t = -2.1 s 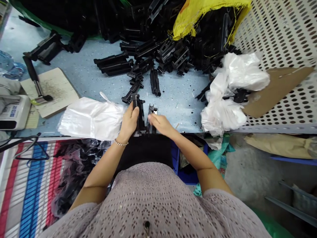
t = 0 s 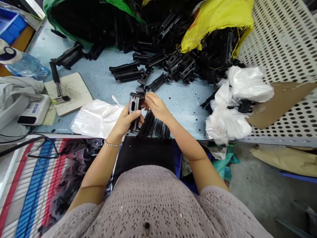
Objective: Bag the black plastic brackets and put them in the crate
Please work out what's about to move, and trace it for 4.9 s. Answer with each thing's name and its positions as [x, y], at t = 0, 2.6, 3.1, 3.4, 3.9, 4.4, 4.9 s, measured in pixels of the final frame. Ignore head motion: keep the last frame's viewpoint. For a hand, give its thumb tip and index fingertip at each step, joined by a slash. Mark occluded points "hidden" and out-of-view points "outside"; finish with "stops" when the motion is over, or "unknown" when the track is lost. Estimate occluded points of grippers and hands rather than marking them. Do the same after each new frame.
black plastic bracket: [135, 111] [129, 104] [136, 112] [144, 120] [148, 119] [152, 119] [152, 119]
black plastic bracket: [157, 83] [157, 83] [157, 83] [157, 82] [145, 119] [137, 123] [140, 127]
left hand: [142, 110]/[140, 104] [135, 114]/[135, 109] [138, 108]/[138, 104] [142, 113]/[138, 106] [150, 113]/[149, 109] [138, 110]/[139, 114] [139, 114]/[142, 115]
right hand: [144, 99]/[139, 101] [141, 129]/[142, 130] [147, 95]/[149, 95] [159, 87]/[156, 87] [149, 109]/[152, 110] [144, 138]/[148, 137] [161, 129]/[160, 119]

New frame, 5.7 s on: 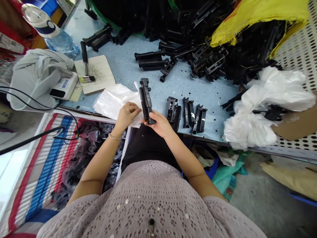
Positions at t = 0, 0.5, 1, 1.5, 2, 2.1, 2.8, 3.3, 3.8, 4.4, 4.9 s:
black plastic bracket: [171, 110] [171, 110] [171, 110] [171, 110] [170, 114] [171, 114] [161, 98] [146, 101] [147, 103] [149, 124] [156, 117]
black plastic bracket: [146, 101] [151, 109] [141, 119] [136, 116] [82, 158] [72, 165] hidden hidden hidden hidden hidden
small clear plastic bag: [135, 116] [136, 110] [136, 111] [135, 110] [88, 157] [75, 163] hidden hidden hidden hidden hidden
small clear plastic bag: hidden hidden hidden hidden hidden hidden hidden [137, 116] [137, 114] [138, 108] [138, 111]
left hand: [139, 109]/[139, 111] [129, 110]/[136, 103] [135, 126]/[142, 115] [137, 133]/[143, 124] [85, 158]/[84, 157] [83, 159]/[75, 163] [142, 114]/[140, 113] [140, 109]/[140, 111] [137, 111]/[133, 110] [133, 113]/[137, 105] [133, 117]/[135, 106]
right hand: [149, 113]/[148, 113] [155, 119]/[148, 120] [151, 117]/[144, 123] [146, 120]/[141, 127] [168, 113]/[161, 109] [172, 109]/[166, 103] [168, 103]/[168, 96] [151, 108]/[147, 110] [150, 113]/[146, 114] [160, 126]/[148, 133] [161, 121]/[148, 128]

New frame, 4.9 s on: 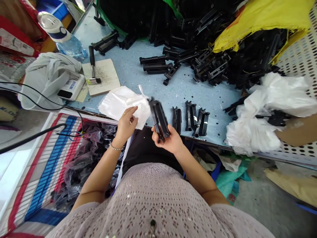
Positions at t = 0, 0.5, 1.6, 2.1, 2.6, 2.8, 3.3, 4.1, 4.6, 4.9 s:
black plastic bracket: [177, 120] [177, 120] [169, 119] [160, 107] [148, 104] [149, 106] [142, 106] [149, 111] [102, 150] hidden
black plastic bracket: [159, 119] [150, 124] hidden hidden hidden hidden hidden hidden hidden hidden
small clear plastic bag: hidden hidden hidden hidden [138, 117] [138, 115] [139, 118] [149, 108] [110, 147] hidden
left hand: [137, 118]/[139, 107] [142, 126]/[150, 115] unknown
right hand: [164, 123]/[152, 130] [153, 124]/[147, 132] [177, 120]/[175, 114] [162, 117]/[162, 116] [149, 109]/[147, 111] [151, 111]/[150, 113] [147, 114]/[145, 115] [150, 122]/[148, 120] [168, 126]/[162, 119] [193, 121]/[195, 117]

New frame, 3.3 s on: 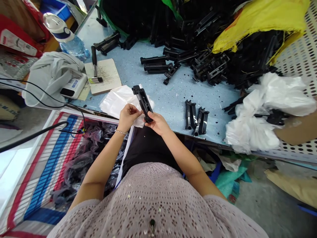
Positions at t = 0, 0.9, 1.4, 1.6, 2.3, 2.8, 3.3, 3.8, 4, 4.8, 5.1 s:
black plastic bracket: [191, 115] [191, 115] [191, 115] [191, 115] [170, 116] [151, 105] [159, 110] [151, 115] [140, 118] hidden hidden
black plastic bracket: [202, 122] [202, 122] [202, 122] [202, 122] [202, 122] [202, 122] [202, 122] [202, 122] [202, 122] [188, 117] [166, 119]
black plastic bracket: [143, 103] [151, 108] [104, 145] hidden hidden hidden hidden hidden hidden hidden hidden
small clear plastic bag: [140, 116] [150, 106] [112, 145] hidden hidden hidden hidden hidden hidden hidden hidden
small clear plastic bag: hidden hidden hidden hidden [143, 112] [140, 115] [142, 112] [150, 113] [139, 117] hidden hidden
left hand: [141, 113]/[134, 109] [145, 129]/[156, 118] [107, 149]/[108, 139] unknown
right hand: [148, 112]/[146, 114] [151, 121]/[149, 118] [168, 124]/[162, 117] [193, 120]/[195, 116] [171, 123]/[169, 120] [151, 114]/[152, 115] [159, 119]/[159, 116] [151, 126]/[151, 126] [150, 136]/[146, 129] [188, 123]/[186, 121] [167, 123]/[165, 120]

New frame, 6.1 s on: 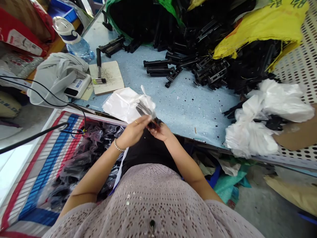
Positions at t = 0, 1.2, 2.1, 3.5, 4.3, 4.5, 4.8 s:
black plastic bracket: [173, 76] [173, 76] [179, 109] [211, 112] stops
black plastic bracket: hidden [197, 62] [197, 62] [185, 95] [180, 109] [184, 111] [187, 114]
black plastic bracket: hidden hidden hidden hidden hidden [218, 75] [214, 82]
left hand: [140, 126]/[150, 116] [120, 145]/[116, 148] [177, 113]/[171, 103] [178, 102]/[176, 102] [173, 115]/[169, 105] [175, 116]/[173, 107] [171, 113]/[171, 105]
right hand: [149, 121]/[146, 124] [165, 96]/[170, 89] [184, 103]/[180, 109] [182, 98]/[179, 97] [208, 77]/[214, 74] [216, 79]/[224, 75] [220, 87]/[221, 82]

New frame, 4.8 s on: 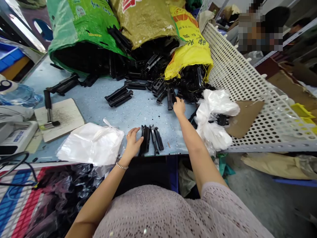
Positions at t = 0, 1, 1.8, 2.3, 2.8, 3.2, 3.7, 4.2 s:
black plastic bracket: [171, 99] [173, 101] [175, 99] [139, 133] [133, 135] [134, 139] hidden hidden
black plastic bracket: hidden [160, 96] [160, 96] [160, 96] [160, 96] [158, 92] [140, 127] [139, 137]
left hand: [141, 137]/[140, 129] [140, 132]/[137, 124] [138, 136]/[133, 131] [144, 130]/[139, 119] [134, 130]/[137, 126] [134, 136]/[128, 131] [142, 126]/[140, 119] [140, 134]/[140, 128]
right hand: [177, 103]/[177, 98] [140, 124]/[145, 127] [177, 104]/[177, 103] [152, 134]/[149, 127] [135, 155]/[139, 149] [154, 100]/[154, 96] [147, 150]/[141, 145] [145, 128]/[146, 132]

